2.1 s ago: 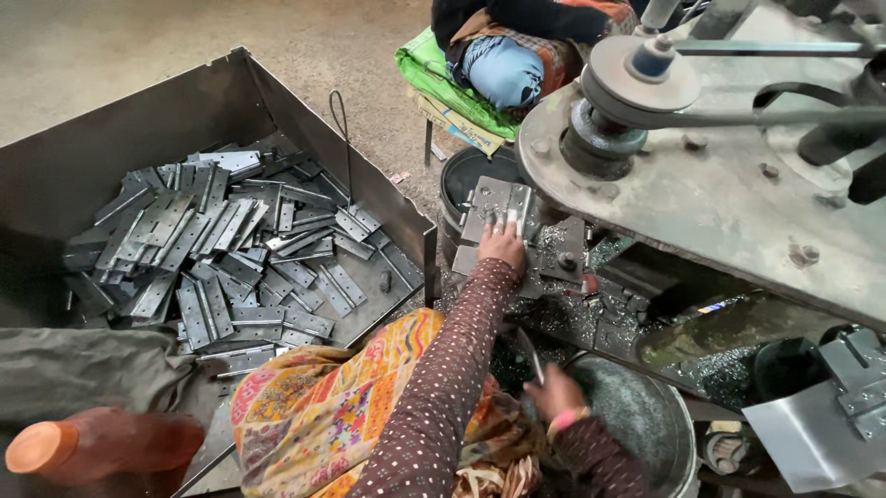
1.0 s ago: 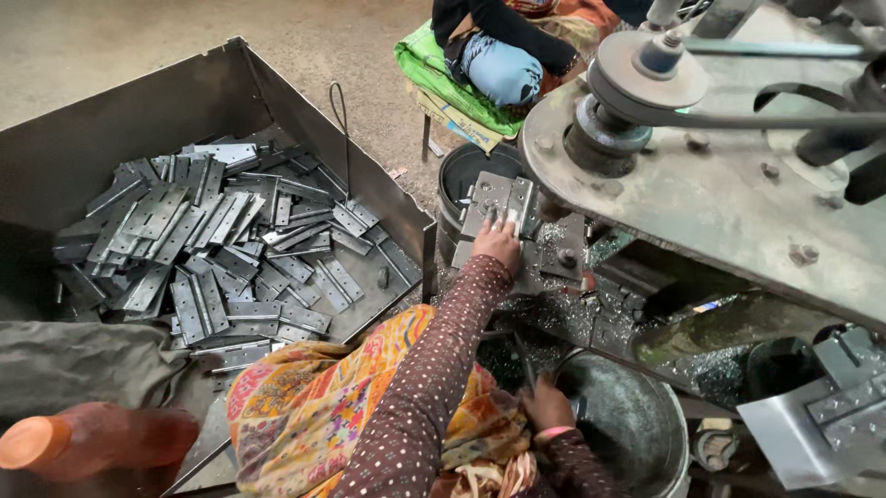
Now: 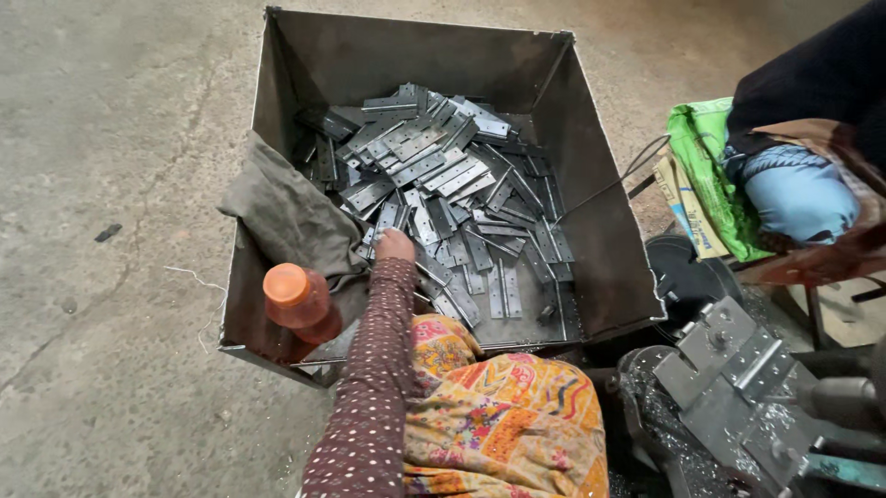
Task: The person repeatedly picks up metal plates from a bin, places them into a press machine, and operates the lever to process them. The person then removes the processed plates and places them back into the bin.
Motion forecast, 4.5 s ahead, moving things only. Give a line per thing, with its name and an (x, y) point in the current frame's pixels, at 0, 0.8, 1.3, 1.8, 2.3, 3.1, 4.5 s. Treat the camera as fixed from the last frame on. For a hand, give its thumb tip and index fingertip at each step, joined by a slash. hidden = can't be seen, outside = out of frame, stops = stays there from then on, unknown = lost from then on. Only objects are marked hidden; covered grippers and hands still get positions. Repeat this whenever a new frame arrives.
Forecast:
curved metal lever: hidden (659, 486) (647, 489) (641, 490) (664, 483) (632, 490) outside
steel hinge plate: (390, 225) (732, 421) (729, 408) (730, 401) (732, 376) (734, 389) (737, 450)
left hand: (404, 239)/(398, 231) (698, 449)/(699, 415) (703, 431)/(702, 411) (703, 422)/(702, 405) (699, 412)/(700, 389) (691, 423)/(696, 409) (683, 461)/(702, 446)
right hand: (646, 465)/(678, 473) outside outside outside outside outside outside

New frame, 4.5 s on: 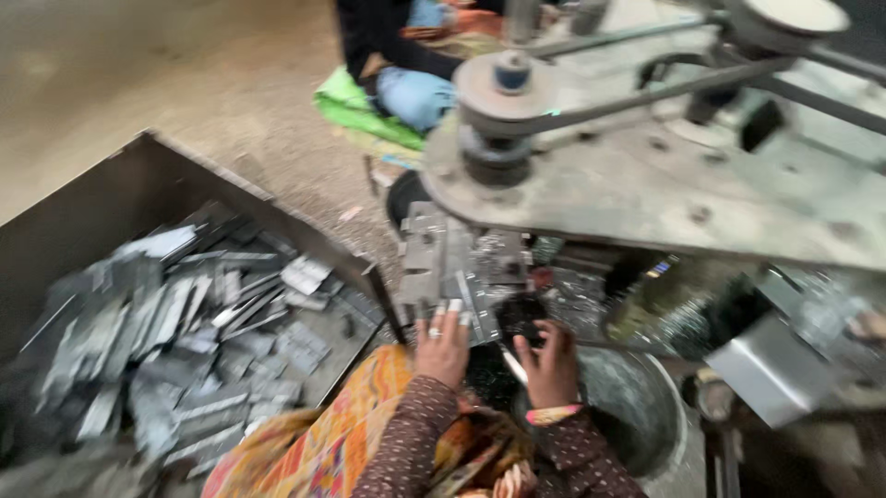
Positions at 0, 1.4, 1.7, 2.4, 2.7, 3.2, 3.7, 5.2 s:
steel hinge plate: (465, 304) (440, 247) (443, 245) (458, 260) (458, 263) (459, 250) (456, 244) (461, 250)
left hand: (462, 339)/(464, 318) (444, 285)/(437, 265) (438, 268)/(432, 250) (465, 300)/(457, 292) (460, 301)/(454, 295) (465, 286)/(461, 281) (457, 280)/(454, 275) (214, 362)/(206, 357)
right hand: (517, 342)/(537, 326) (501, 402)/(518, 376) (502, 390)/(523, 371) (503, 397)/(521, 385) (501, 389)/(517, 377) (499, 391)/(519, 377) (499, 390)/(520, 380) (446, 354)/(468, 342)

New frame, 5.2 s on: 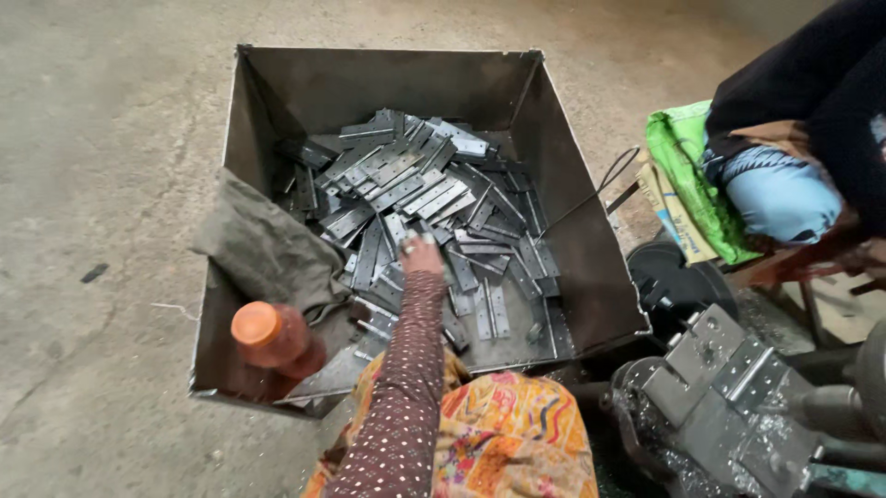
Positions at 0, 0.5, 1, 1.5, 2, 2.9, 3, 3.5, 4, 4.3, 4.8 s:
curved metal lever: hidden (680, 477) (692, 485) (687, 484) (676, 476) (667, 480) (675, 472) (673, 480) (675, 474) (666, 488) (650, 495)
steel hinge plate: (401, 235) (446, 255) (706, 404) (719, 395) (722, 374) (726, 369) (721, 373) (736, 368) (737, 354) (735, 340) (739, 347)
left hand: (433, 253)/(428, 243) (431, 258)/(424, 245) (681, 427)/(676, 386) (707, 436)/(705, 410) (692, 414)/(693, 398) (711, 410)/(697, 389) (693, 418)/(690, 397) (703, 411)/(703, 395) (716, 411)/(710, 385) (706, 377)/(704, 366) (709, 385)/(711, 369)
right hand: (616, 410)/(644, 419) outside outside outside outside outside outside outside outside outside outside

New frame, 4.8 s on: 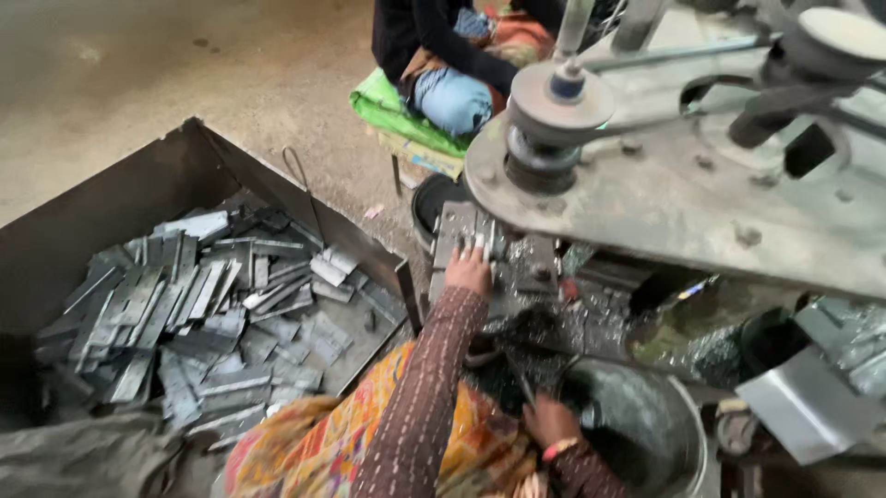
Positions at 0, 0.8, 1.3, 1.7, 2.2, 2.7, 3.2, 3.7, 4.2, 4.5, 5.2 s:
curved metal lever: (521, 378) (524, 349) (522, 348) (522, 362) (523, 354) (526, 356) (526, 347) (522, 360) (523, 366) (525, 356) (525, 368)
steel hinge plate: (486, 235) (499, 274) (488, 276) (492, 265) (492, 258) (494, 260) (493, 279) (493, 267) (492, 260) (488, 247) (491, 248)
left hand: (486, 274)/(483, 262) (501, 285)/(497, 271) (491, 311)/(476, 290) (492, 294)/(488, 286) (490, 302)/(489, 293) (504, 302)/(498, 299) (499, 324)/(492, 312) (501, 312)/(490, 299) (492, 309)/(489, 298) (493, 283)/(487, 273) (491, 292)/(488, 285)
right hand: (524, 405)/(538, 401) (542, 340)/(567, 326) (536, 350)/(555, 335) (522, 393)/(543, 372) (524, 382)/(544, 371) (526, 385)/(545, 371) (522, 382)/(544, 361) (523, 396)/(543, 382) (520, 394)/(536, 386) (525, 386)/(544, 371) (521, 392)/(536, 388)

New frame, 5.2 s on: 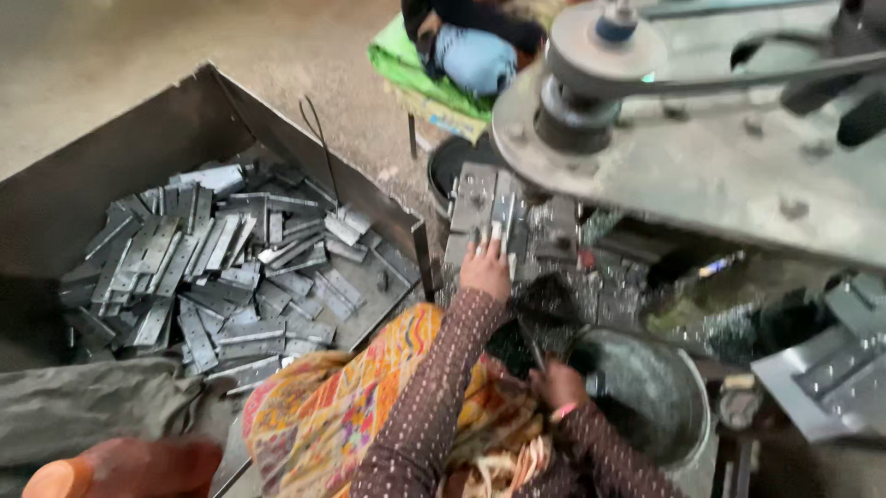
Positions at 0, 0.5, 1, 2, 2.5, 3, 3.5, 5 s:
curved metal lever: (533, 349) (530, 354) (532, 353) (541, 339) (546, 332) (533, 334) (534, 343) (531, 359)
steel hinge plate: (507, 225) (504, 215) (506, 202) (503, 210) (503, 210) (503, 210) (503, 210) hidden
steel hinge plate: hidden hidden hidden (257, 334) (257, 329) (381, 275) (503, 279) (504, 237)
left hand: (503, 271)/(500, 264) (513, 261)/(511, 239) (510, 245)/(512, 230) (278, 331)/(285, 314) (252, 336)/(268, 317) (356, 272)/(357, 240) (523, 321)/(497, 292) (513, 277)/(497, 265)
right hand: (528, 372)/(544, 369) (524, 378)/(541, 373) (531, 374)/(546, 369) (517, 345)/(541, 332) (540, 359)/(567, 351) (531, 364)/(556, 356) (531, 372)/(551, 357) (530, 383)/(548, 378)

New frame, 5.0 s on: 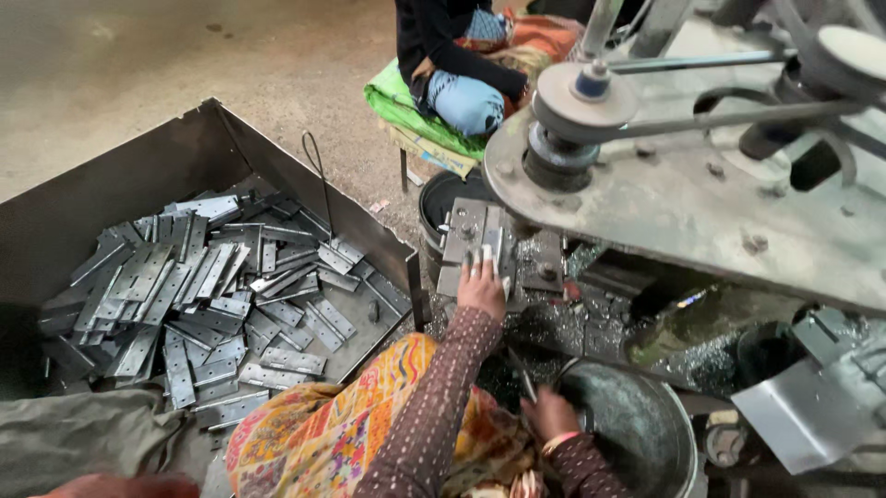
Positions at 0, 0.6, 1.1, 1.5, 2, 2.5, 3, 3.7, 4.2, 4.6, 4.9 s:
curved metal lever: (523, 376) (525, 364) (527, 379) (524, 379) (532, 352) (529, 365) (530, 358) (520, 369) (520, 365) (523, 354) (536, 374)
steel hinge plate: (497, 255) (498, 236) (501, 240) (496, 230) (502, 290) (471, 287) (502, 282) (493, 253) (496, 232) (494, 228) (511, 220)
left hand: (506, 293)/(490, 282) (513, 295)/(496, 290) (501, 289)/(500, 278) (491, 278)/(487, 266) (498, 330)/(498, 311) (515, 285)/(509, 277) (499, 312)/(494, 294) (496, 286)/(489, 277) (503, 277)/(496, 269) (499, 267)/(491, 257) (494, 273)/(492, 266)
right hand: (522, 401)/(540, 395) (522, 399)/(543, 388) (520, 403)/(538, 397) (523, 409)/(542, 393) (538, 342)/(559, 329) (542, 350)/(560, 340) (534, 353)/(550, 344) (520, 393)/(540, 387) (520, 394)/(536, 386) (520, 381)/(543, 375) (524, 397)/(543, 396)

